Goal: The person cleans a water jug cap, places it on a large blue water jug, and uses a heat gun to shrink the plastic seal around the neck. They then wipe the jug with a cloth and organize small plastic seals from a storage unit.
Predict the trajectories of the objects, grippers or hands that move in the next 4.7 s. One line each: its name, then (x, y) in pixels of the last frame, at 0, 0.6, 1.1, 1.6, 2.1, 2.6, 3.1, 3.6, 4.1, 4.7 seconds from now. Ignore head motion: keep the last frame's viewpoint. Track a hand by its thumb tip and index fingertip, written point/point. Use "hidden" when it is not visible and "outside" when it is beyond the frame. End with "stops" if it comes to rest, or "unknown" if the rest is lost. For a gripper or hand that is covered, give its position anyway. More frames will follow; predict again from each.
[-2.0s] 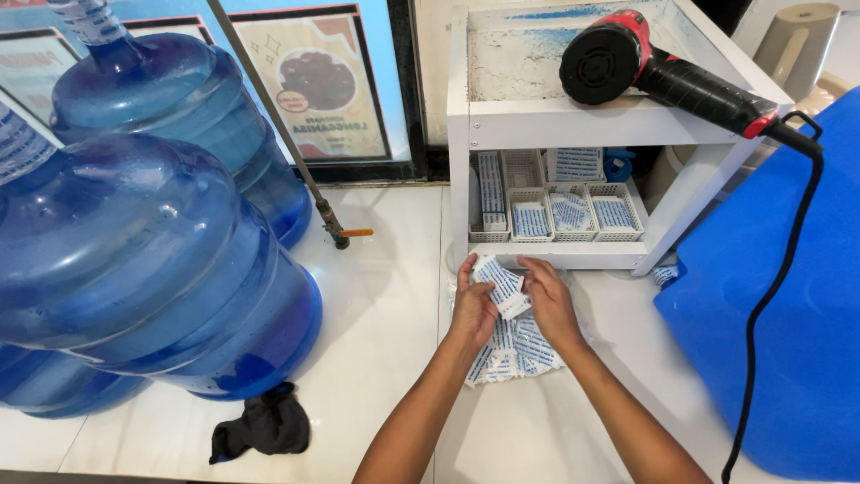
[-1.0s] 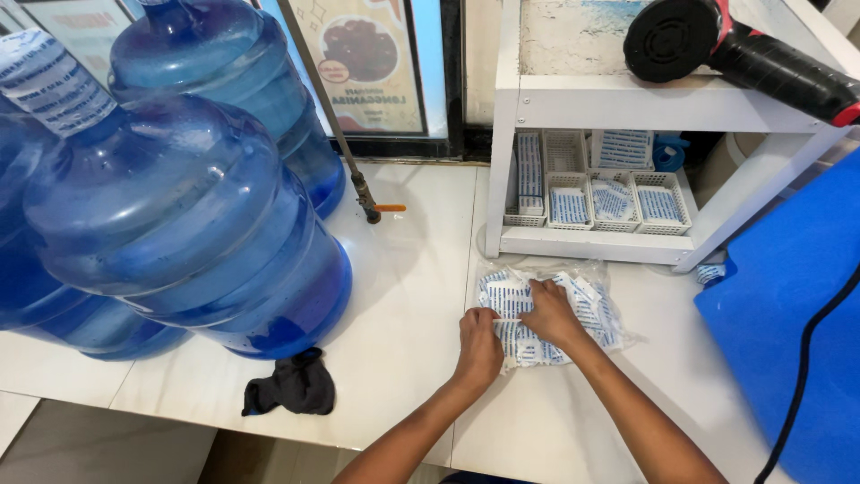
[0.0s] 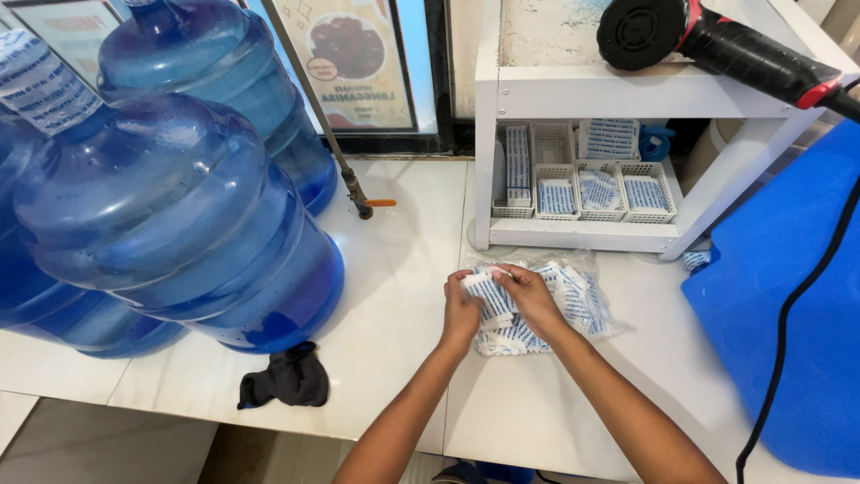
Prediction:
stack of blue-printed white plastic seals: (489, 296) (503, 314) (501, 295) (494, 269) (503, 267) (510, 306) (511, 312) (512, 306) (511, 314) (514, 313)
left hand: (475, 300)/(469, 274) (481, 312)/(484, 289) (483, 294)/(479, 275) (483, 267)/(482, 252) (494, 275)/(477, 252) (491, 319)/(500, 279) (491, 329)/(503, 288) (489, 322)/(503, 285) (487, 315)/(502, 290) (487, 314)/(506, 284)
right hand: (497, 276)/(490, 270) (538, 331)/(541, 321) (525, 295)/(523, 297) (568, 261)/(565, 259) (533, 284)/(539, 250) (524, 316)/(514, 288) (525, 316)/(516, 290) (525, 317)/(520, 286) (531, 307)/(523, 305) (529, 313)/(526, 300)

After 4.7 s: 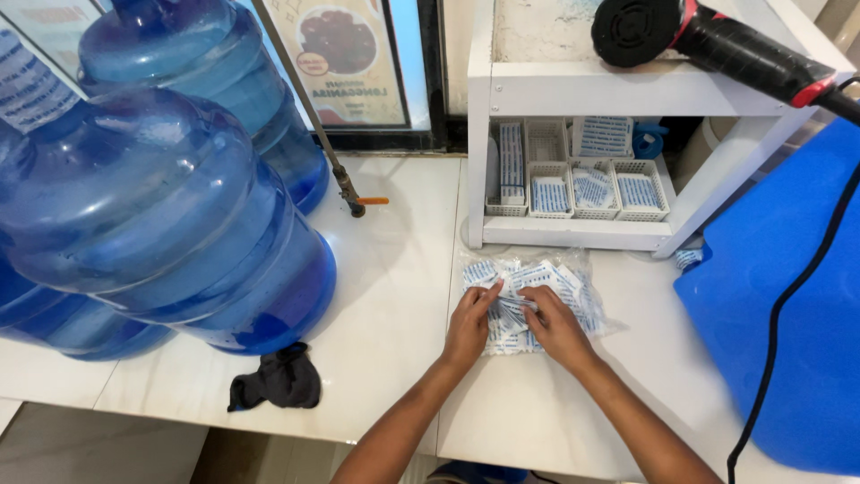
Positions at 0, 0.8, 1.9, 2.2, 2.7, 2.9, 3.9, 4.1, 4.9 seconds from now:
stack of blue-printed white plastic seals: (509, 311) (505, 309) (567, 229) (562, 242) (538, 243) (535, 240) (546, 232) (540, 233) (636, 301)
left hand: (482, 311)/(501, 281) (485, 319)/(501, 287) (553, 229)/(556, 228) (547, 245)/(558, 237) (523, 251)/(537, 237) (522, 248)/(535, 234) (531, 241)/(537, 225) (522, 245)/(527, 226) (600, 301)/(606, 256)
right hand: (524, 310)/(521, 297) (521, 319)/(514, 287) (606, 234)/(602, 218) (579, 251)/(572, 241) (554, 254)/(548, 241) (552, 254)/(549, 234) (555, 238)/(566, 221) (577, 229)/(585, 215) (644, 314)/(651, 292)

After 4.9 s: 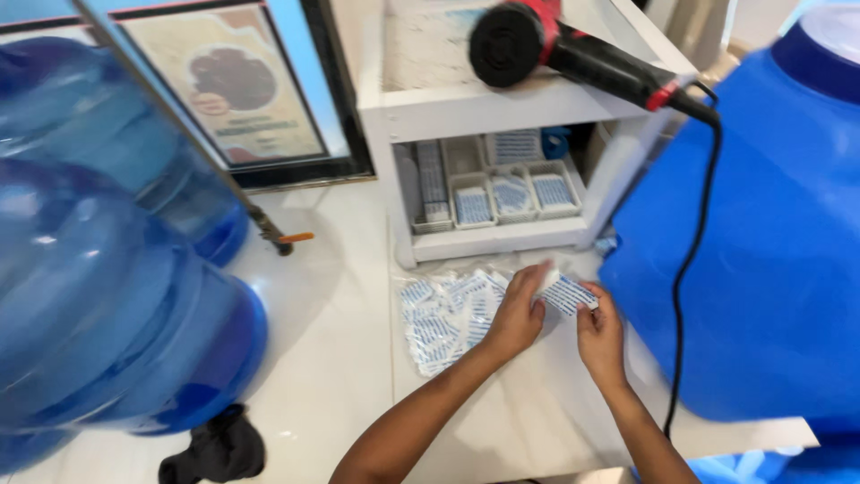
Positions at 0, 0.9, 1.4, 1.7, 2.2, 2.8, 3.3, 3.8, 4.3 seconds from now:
stack of blue-printed white plastic seals: (567, 293) (600, 344) (538, 233) (464, 226) (426, 253) (573, 288) (611, 325) (624, 330) (614, 329)
small white perforated plastic basket: (462, 156) (462, 156) (462, 156) (462, 156) (454, 165) (591, 314) (599, 316) (610, 320) (616, 341)
left hand: (535, 299)/(532, 256) (568, 354)/(583, 318) (509, 251)/(519, 239) (444, 247)/(443, 244) (415, 272)/(413, 271) (553, 296)/(547, 292) (595, 344)/(589, 325) (595, 338)/(597, 330) (580, 309)/(587, 302)
right hand: (577, 304)/(579, 282) (609, 360)/(604, 340) (548, 247)/(539, 226) (474, 183)/(466, 174) (462, 160)/(462, 155) (582, 364)/(574, 348) (603, 365)/(613, 340) (612, 356)/(625, 338) (622, 349)/(624, 336)

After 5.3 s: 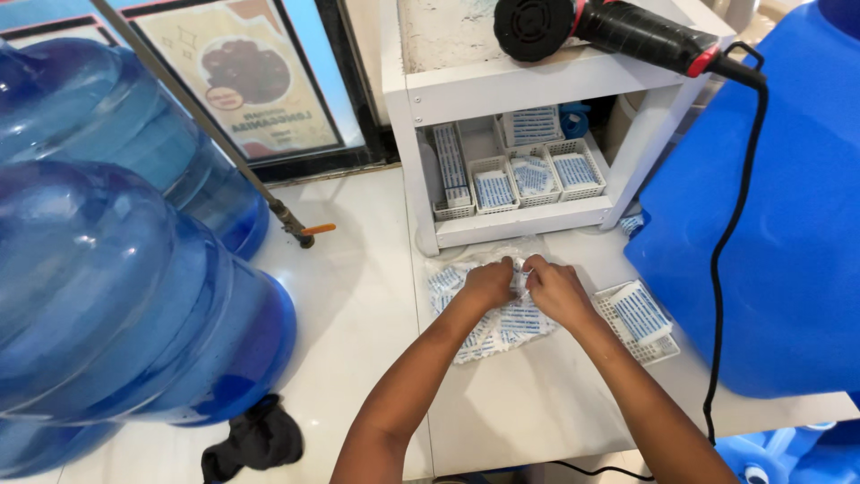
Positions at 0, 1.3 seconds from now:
blue-printed white plastic seal: (520, 278) (526, 211)
right hand: (534, 277)/(527, 269) (534, 200)/(539, 192)

